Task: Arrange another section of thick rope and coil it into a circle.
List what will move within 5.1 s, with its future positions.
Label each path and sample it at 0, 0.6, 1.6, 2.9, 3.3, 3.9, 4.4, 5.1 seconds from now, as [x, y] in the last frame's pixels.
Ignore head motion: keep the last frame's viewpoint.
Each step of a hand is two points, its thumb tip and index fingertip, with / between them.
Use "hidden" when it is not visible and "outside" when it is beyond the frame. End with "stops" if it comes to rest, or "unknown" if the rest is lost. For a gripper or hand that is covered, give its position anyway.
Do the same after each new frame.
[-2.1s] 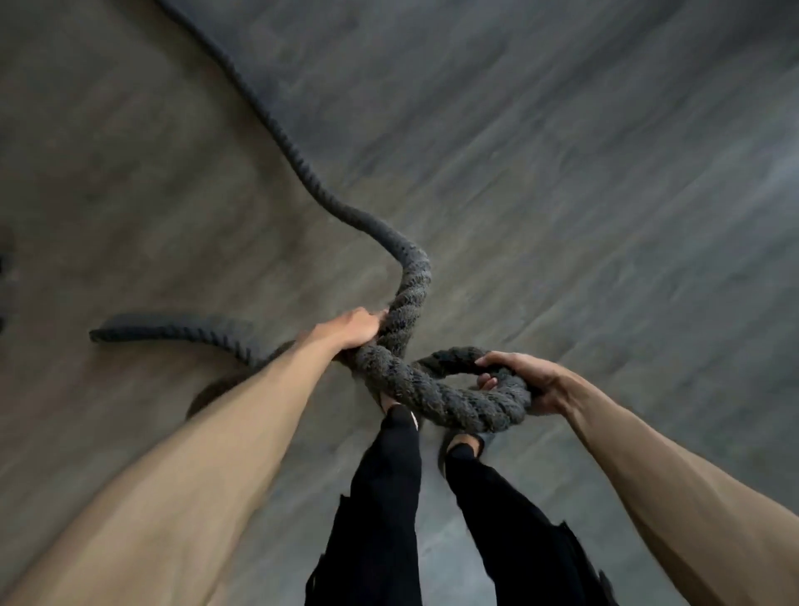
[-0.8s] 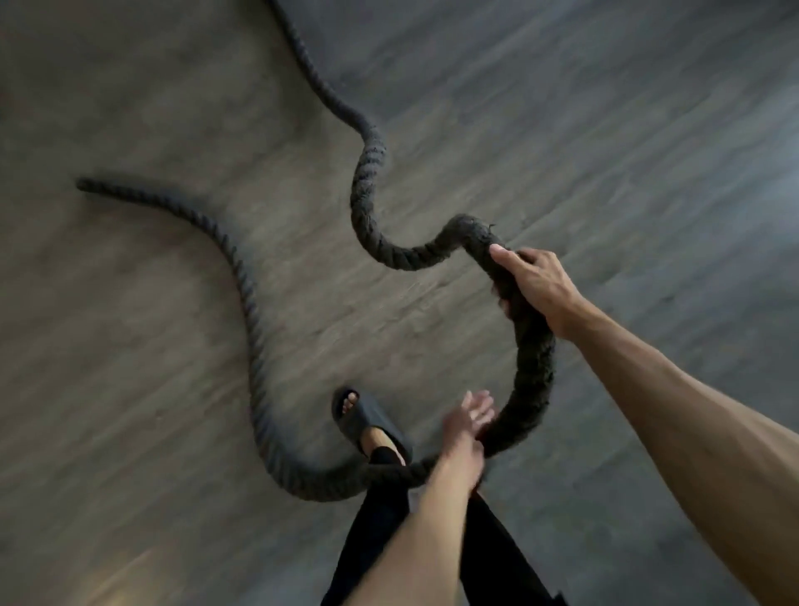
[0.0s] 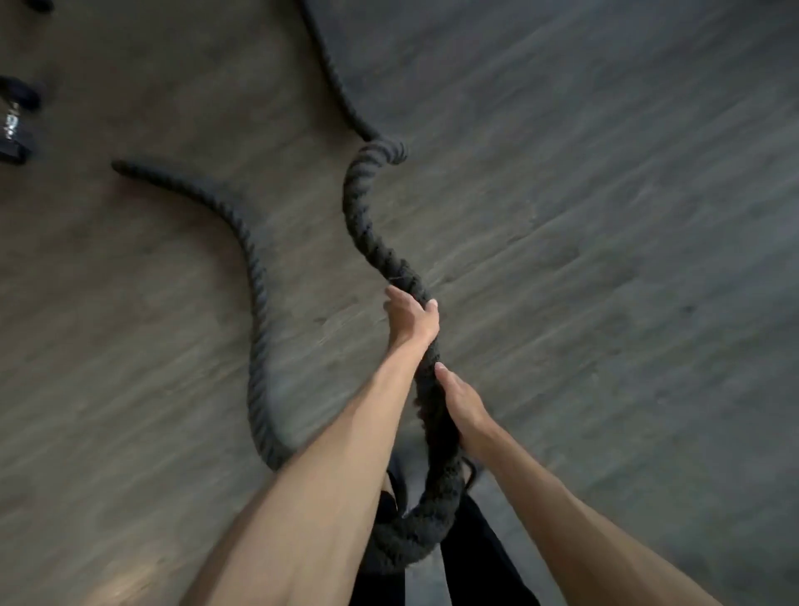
thick black rope: [399, 275] [475, 315] [545, 325] [503, 219] [598, 150] [614, 174] [667, 223] [681, 113]
left hand: [428, 300]/[386, 292] [425, 289]/[419, 319] [625, 392]/[583, 386] [452, 184]/[414, 195] [560, 278]/[547, 331] [647, 173]/[664, 207] [642, 171]/[651, 203] [643, 56]/[652, 78]
right hand: [436, 365]/[421, 384] [470, 326]/[452, 365] [556, 236]/[526, 270] [624, 229]/[593, 270] [638, 124]/[611, 172] [616, 354]/[540, 340] outside outside

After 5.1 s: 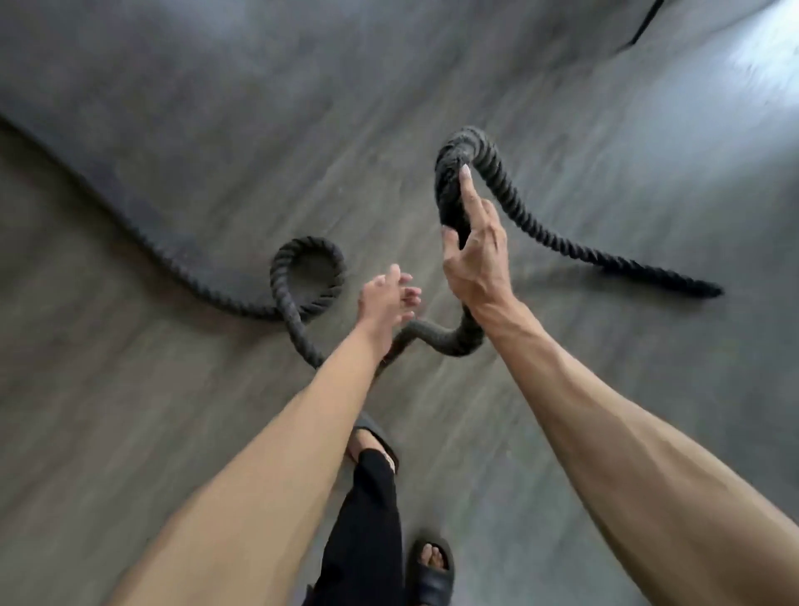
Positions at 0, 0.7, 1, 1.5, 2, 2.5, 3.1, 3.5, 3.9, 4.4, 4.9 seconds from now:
thick black rope: [437, 335] [312, 165] [384, 268] [328, 243] [322, 199] [347, 256] [340, 337] [334, 355] [360, 349] [420, 318] [417, 299]
left hand: [394, 269]/[410, 282] [263, 182]/[276, 199] [311, 316]/[307, 333] [311, 312]/[309, 338] [322, 249]/[327, 255] [344, 293]/[329, 290] [258, 492]/[243, 492] [332, 405]/[335, 419] [391, 375]/[405, 376] [406, 276]/[423, 298] [399, 305]/[428, 340]
right hand: [449, 230]/[470, 172] [334, 190]/[344, 162] [382, 248]/[377, 233] [364, 368]/[360, 345] [360, 187]/[375, 197] [405, 226]/[419, 238] [400, 290]/[420, 299] [411, 364]/[417, 372] [425, 321]/[427, 325] [445, 385]/[436, 367] [403, 224]/[415, 268]

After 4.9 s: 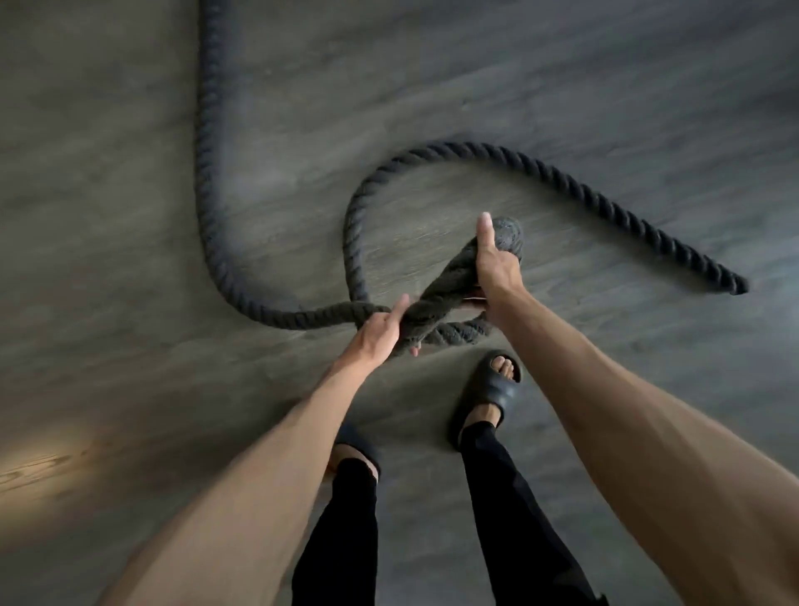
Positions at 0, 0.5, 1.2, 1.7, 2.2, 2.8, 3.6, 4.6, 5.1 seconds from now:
thick black rope: [437, 300] [454, 298] [444, 201] [429, 202] [450, 154] [399, 127] outside [460, 291] [452, 309]
left hand: [412, 293]/[418, 345] [474, 230]/[450, 249] [396, 171]/[396, 209] [498, 69]/[486, 120] [438, 38]/[455, 130] outside outside [474, 263]/[468, 238] [461, 273]/[449, 279]
right hand: [483, 208]/[463, 262] [351, 366]/[350, 355] [573, 128]/[518, 154] [411, 224]/[419, 226] outside/[505, 30] [372, 72]/[396, 103] outside [514, 296]/[514, 315] [510, 253]/[509, 276]

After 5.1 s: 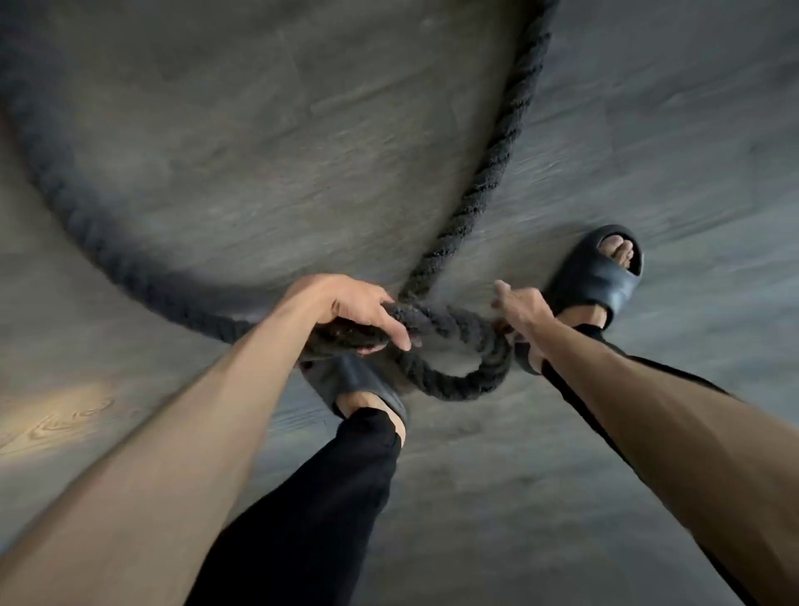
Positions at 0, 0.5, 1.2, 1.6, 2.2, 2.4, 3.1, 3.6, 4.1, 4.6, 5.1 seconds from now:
thick black rope: [424, 319] [421, 352] [435, 170] [383, 21] [383, 21] outside outside outside outside outside outside
left hand: [407, 350]/[392, 348] [348, 416]/[371, 356] [598, 162]/[586, 162] outside outside outside outside unknown
right hand: [495, 281]/[494, 310] [484, 319]/[491, 320] [768, 95]/[754, 104] outside outside outside outside unknown

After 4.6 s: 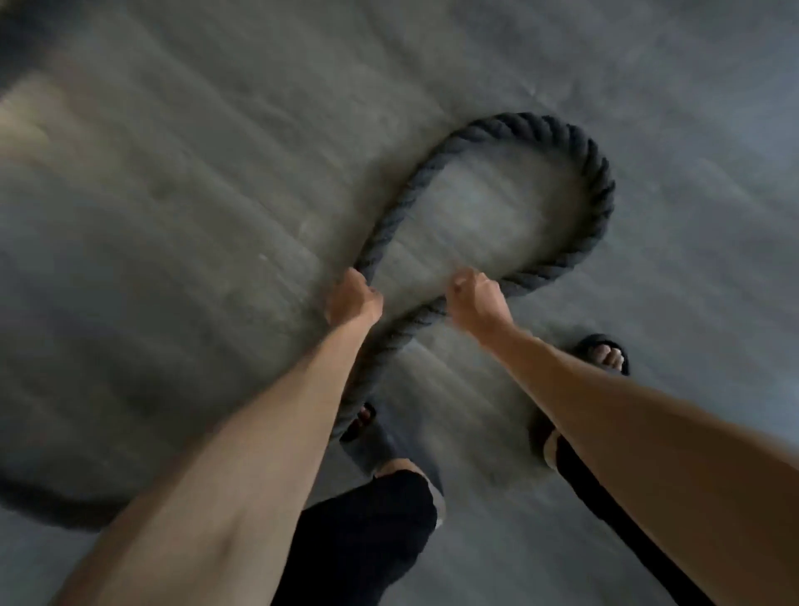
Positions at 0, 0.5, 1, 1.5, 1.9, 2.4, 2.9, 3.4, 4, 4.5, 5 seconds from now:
thick black rope: [418, 319] [424, 153] [386, 165] [422, 145] [419, 136] [406, 204] [407, 219] [424, 257] [448, 266] [458, 235] [461, 247]
left hand: [373, 293]/[362, 286] [356, 245]/[333, 266] [352, 262]/[373, 224] [434, 221]/[408, 189] [396, 177]/[371, 174] [360, 155]/[371, 171] [350, 169]/[326, 162] [391, 188]/[354, 147] [429, 200]/[405, 147] [418, 182]/[376, 163] [455, 193]/[431, 128]
right hand: [458, 289]/[454, 300] [373, 195]/[378, 175] [390, 161]/[398, 121] [446, 131]/[457, 105] [502, 158]/[526, 141] [404, 180]/[435, 162] [398, 191]/[406, 141] [414, 207]/[440, 144] [445, 205]/[441, 153] [483, 176]/[525, 129] [474, 180]/[493, 130]

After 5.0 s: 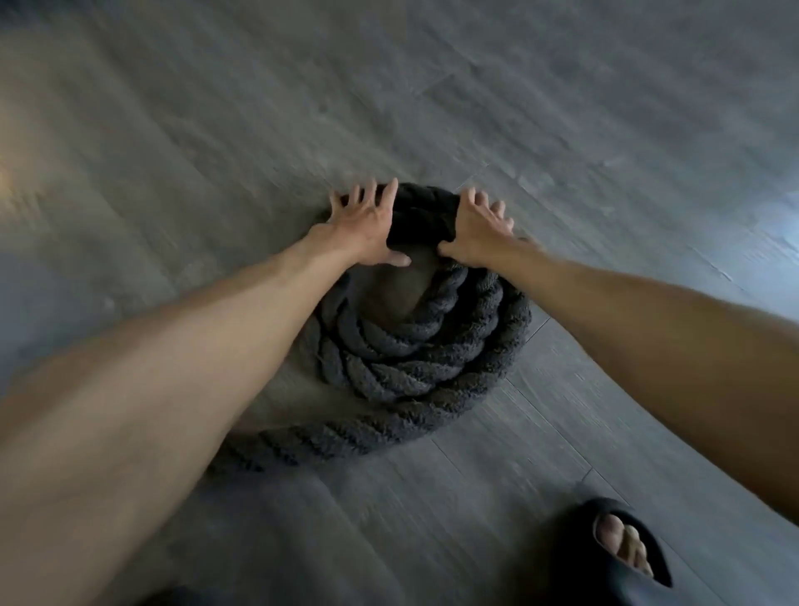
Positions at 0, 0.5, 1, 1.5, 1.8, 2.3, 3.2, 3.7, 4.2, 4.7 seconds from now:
thick black rope: [412, 331] [399, 327] [380, 312] [410, 354] [395, 309] [389, 319] [426, 304] [421, 298] [422, 356] [353, 299]
left hand: [411, 256]/[389, 175] [367, 224]/[320, 173] [348, 231]/[283, 148] [409, 273]/[381, 181] [375, 239]/[293, 175] [382, 232]/[345, 150] [395, 225]/[320, 176] [398, 231]/[353, 155] [431, 251]/[393, 173] [306, 228]/[213, 181]
right hand: [437, 248]/[465, 197] [405, 251]/[472, 187] [414, 265]/[457, 197] [426, 271]/[452, 191] [425, 242]/[493, 186] [431, 248]/[453, 180] [472, 253]/[529, 187] [470, 252]/[516, 193] [439, 259]/[468, 185] [396, 231]/[459, 190]

